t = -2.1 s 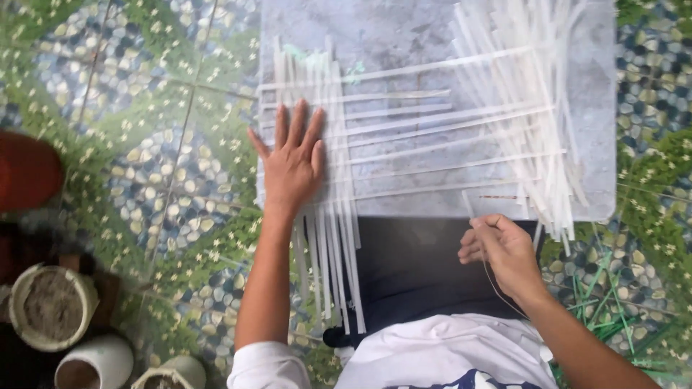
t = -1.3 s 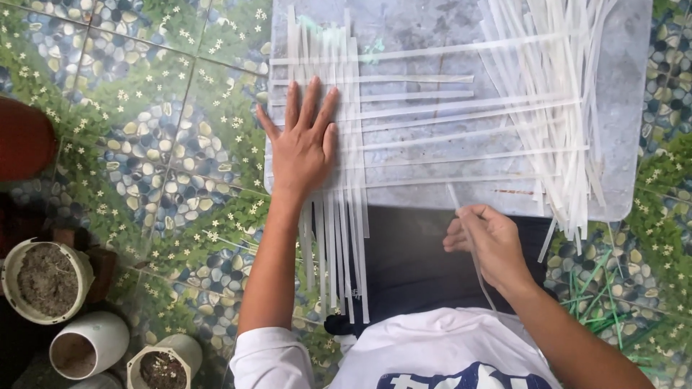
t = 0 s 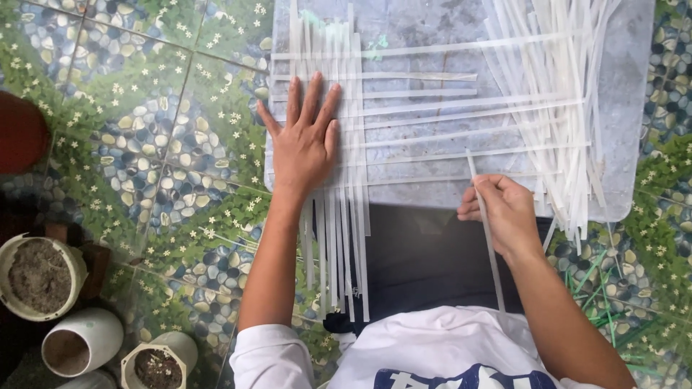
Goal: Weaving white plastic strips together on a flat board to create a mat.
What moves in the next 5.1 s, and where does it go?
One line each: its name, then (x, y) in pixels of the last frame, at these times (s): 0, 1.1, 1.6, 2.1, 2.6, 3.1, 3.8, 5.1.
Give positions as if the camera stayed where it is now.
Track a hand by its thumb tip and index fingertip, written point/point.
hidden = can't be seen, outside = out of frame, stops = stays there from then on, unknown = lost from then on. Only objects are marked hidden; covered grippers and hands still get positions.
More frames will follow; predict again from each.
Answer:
translucent white plastic strip: (489, 234) (440, 223) (422, 217) (415, 219) (418, 217) (417, 215) (410, 209) (415, 190)
right hand: (476, 178)/(472, 187) (418, 182)/(414, 169) (402, 177)/(406, 170) (397, 147)/(410, 153) (400, 149)/(403, 159) (395, 142)/(399, 149) (393, 134)/(398, 145) (381, 112)/(382, 95)

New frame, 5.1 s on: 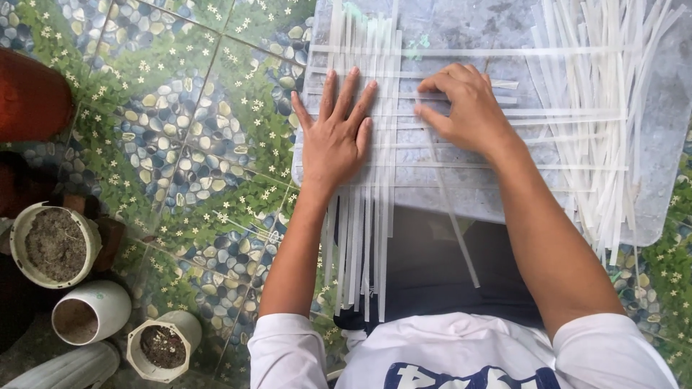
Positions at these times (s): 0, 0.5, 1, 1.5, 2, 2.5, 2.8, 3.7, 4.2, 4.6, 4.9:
right hand: (419, 112)/(421, 94) (418, 117)/(422, 97) (420, 114)/(416, 90) (427, 95)/(414, 84) (431, 113)/(414, 90) (431, 115)/(414, 95) (429, 115)/(414, 95) (431, 118)/(415, 94) (432, 129)/(414, 93) (434, 151)/(414, 92) (428, 150)/(415, 90)

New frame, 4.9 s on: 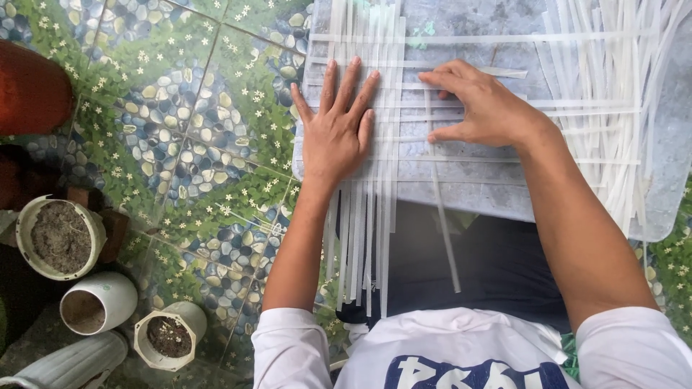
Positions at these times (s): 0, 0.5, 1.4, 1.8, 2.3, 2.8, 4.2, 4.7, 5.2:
translucent white plastic strip: (437, 188) (414, 187) (405, 180) (401, 178) (399, 173) (408, 150) (408, 149) (411, 143) (411, 141)
right hand: (432, 143)/(419, 80) (420, 142)/(418, 76) (411, 136)/(415, 73) (406, 134)/(416, 75) (419, 68)/(418, 73) (416, 50)/(423, 42) (410, 50)/(418, 37) (404, 67)/(413, 38) (404, 64)/(414, 39)

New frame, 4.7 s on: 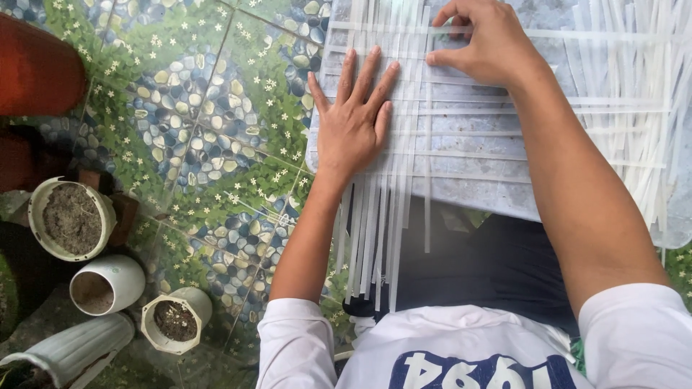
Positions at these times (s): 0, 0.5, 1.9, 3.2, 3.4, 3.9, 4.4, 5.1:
translucent white plastic strip: (428, 138) (429, 137) (432, 129) (420, 124) stops
right hand: (426, 60)/(437, 30) (425, 57)/(437, 30) (445, 141)/(435, 127) (437, 112)/(439, 89) (437, 105)/(438, 88) (425, 111)/(436, 58) (413, 131)/(420, 87) (413, 182)/(416, 133)

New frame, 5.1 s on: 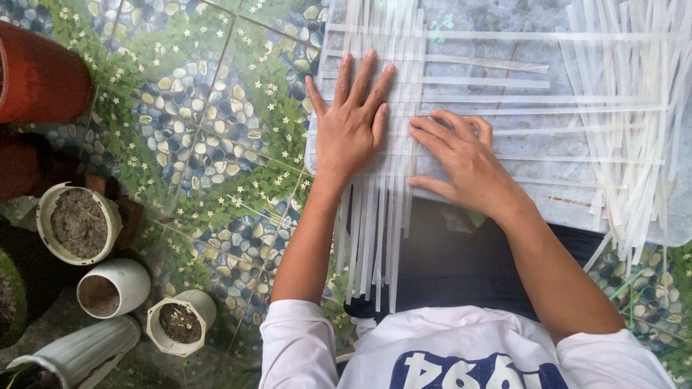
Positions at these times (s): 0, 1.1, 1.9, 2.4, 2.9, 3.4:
right hand: (410, 181)/(411, 133) (412, 206)/(408, 223) (453, 133)/(447, 136) (450, 102)/(451, 99) (435, 101)/(443, 98) (588, 95)/(598, 77)

